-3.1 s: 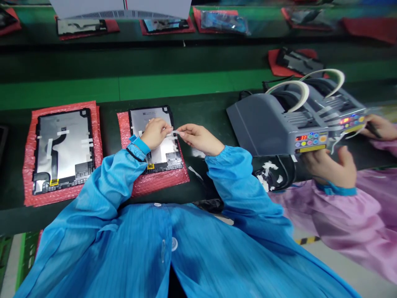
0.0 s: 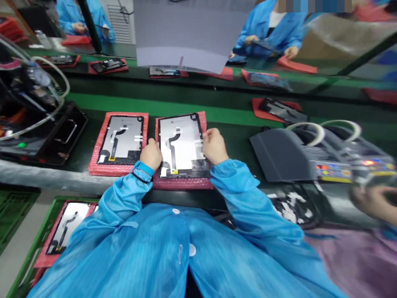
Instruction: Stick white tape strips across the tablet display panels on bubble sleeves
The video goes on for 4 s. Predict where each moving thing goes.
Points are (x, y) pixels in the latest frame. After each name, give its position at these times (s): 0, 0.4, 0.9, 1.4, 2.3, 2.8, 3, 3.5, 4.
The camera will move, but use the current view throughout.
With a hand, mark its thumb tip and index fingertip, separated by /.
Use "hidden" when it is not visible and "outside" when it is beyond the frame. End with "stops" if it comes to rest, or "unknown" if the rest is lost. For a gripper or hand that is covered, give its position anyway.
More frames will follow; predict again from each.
tablet display panel on red bubble sleeve: (182, 148) (123, 138) stops
white tape strip: hidden hidden hidden hidden (238, 163) (209, 153) (208, 152) (201, 155) (199, 155)
white tape strip: hidden hidden hidden hidden (259, 152) (222, 142) (221, 141) (213, 145) (215, 145)
left hand: (153, 144)/(152, 145) (99, 130)/(99, 132) (151, 134)/(148, 122) (194, 153)/(191, 149) (227, 160)/(225, 157) (203, 151)/(201, 154) (202, 150)/(200, 153) (199, 153)/(196, 156) (197, 151)/(196, 151)
right hand: (200, 135)/(198, 135) (142, 127)/(140, 131) (331, 191)/(316, 198) (346, 193)/(339, 199) (244, 163)/(261, 160) (214, 151)/(224, 147) (211, 151)/(222, 145) (207, 154)/(215, 148) (209, 153)/(216, 149)

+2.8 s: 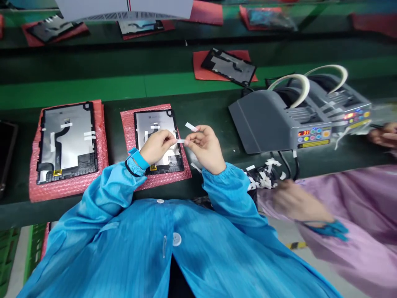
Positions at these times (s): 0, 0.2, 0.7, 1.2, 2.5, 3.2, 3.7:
white tape strip: (191, 127) (191, 124) (186, 128) (188, 127) (176, 135) (174, 135) hidden
left hand: (174, 140)/(172, 145) (172, 138)/(171, 142) (172, 140)/(170, 144) (170, 139)/(169, 138) (171, 133)/(168, 137) (171, 135)/(168, 136) (134, 139)/(129, 140)
right hand: (183, 141)/(195, 132) (182, 139)/(194, 129) (181, 140)/(189, 131) (183, 138)/(190, 131) (180, 135)/(179, 139) (184, 144)/(177, 137) (181, 136)/(177, 136)

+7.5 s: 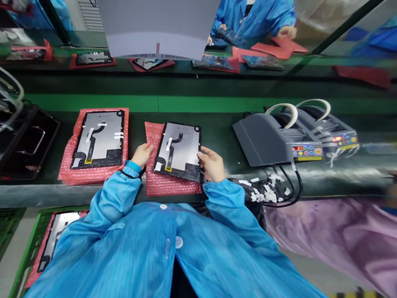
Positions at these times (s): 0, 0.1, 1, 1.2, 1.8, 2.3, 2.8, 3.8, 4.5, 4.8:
tablet display panel on red bubble sleeve: (179, 153) (181, 150) (172, 158) stops
white tape strip: hidden hidden hidden hidden hidden hidden hidden (303, 165) (204, 159) (196, 155)
white tape strip: hidden hidden hidden hidden hidden hidden hidden (324, 165) (217, 143) (209, 142)
left hand: (157, 144)/(156, 148) (155, 145)/(155, 146) (153, 150)/(154, 145) (163, 147)/(167, 147) (161, 151)/(172, 150) (163, 151)/(171, 146) (165, 148)/(171, 146) (173, 148)/(177, 147) (205, 157)/(199, 159) (192, 153)/(188, 157)
right hand: (194, 150)/(199, 149) (197, 150)/(201, 147) (308, 170)/(294, 177) (302, 168)/(303, 174) (175, 143)/(176, 147) (173, 143)/(173, 147) (250, 156)/(246, 162) (311, 162)/(319, 172) (207, 158)/(220, 149) (201, 154)/(212, 147)

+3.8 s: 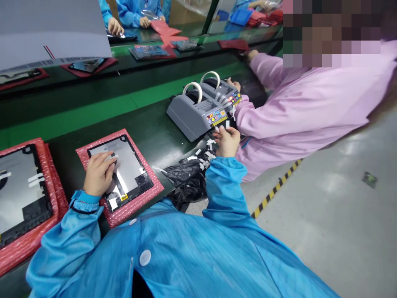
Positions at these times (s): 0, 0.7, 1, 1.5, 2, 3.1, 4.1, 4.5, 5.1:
white tape strip: (217, 129) (144, 163) (136, 161) (138, 160) (138, 163) (138, 164) (138, 164) (138, 164) hidden
white tape strip: (228, 124) (147, 143) (142, 144) (142, 145) (141, 148) (136, 158) (137, 158) (137, 158) hidden
left hand: (113, 164)/(118, 161) (143, 161)/(141, 164) (133, 161)/(131, 166) (134, 161)/(133, 165) (135, 164)/(134, 168) (131, 157)/(130, 162) (132, 160)/(130, 162) (111, 166)/(110, 161) (93, 182)/(97, 182)
right hand: (220, 125)/(227, 130) (142, 163)/(152, 147) (137, 160)/(147, 148) (137, 159)/(145, 148) (141, 161)/(143, 151) (136, 157)/(139, 158) (143, 157)/(140, 158) (147, 158)/(141, 157) (126, 159)/(132, 150)

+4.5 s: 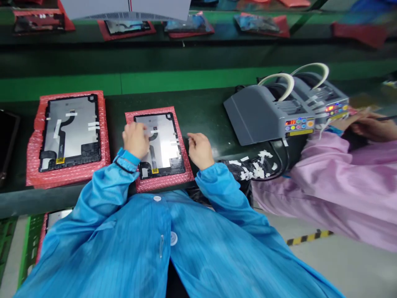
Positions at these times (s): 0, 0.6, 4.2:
tablet display panel on red bubble sleeve: (159, 147) (159, 149) (89, 136)
left hand: (151, 136)/(150, 131) (132, 146)/(134, 147) (85, 239)/(87, 222)
right hand: (188, 142)/(180, 138) (171, 135)/(178, 128) (73, 92)/(80, 89)

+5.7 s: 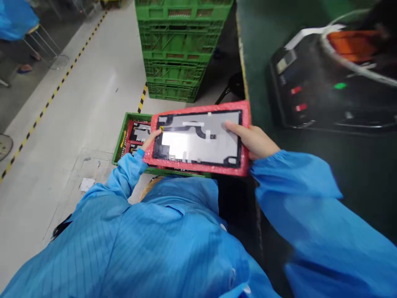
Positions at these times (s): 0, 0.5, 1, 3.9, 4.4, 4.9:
tablet display panel on red bubble sleeve: (197, 139) (153, 155) (144, 153) hidden hidden hidden
right hand: (222, 125)/(219, 129) (166, 142)/(165, 145) (157, 151)/(157, 153) unknown

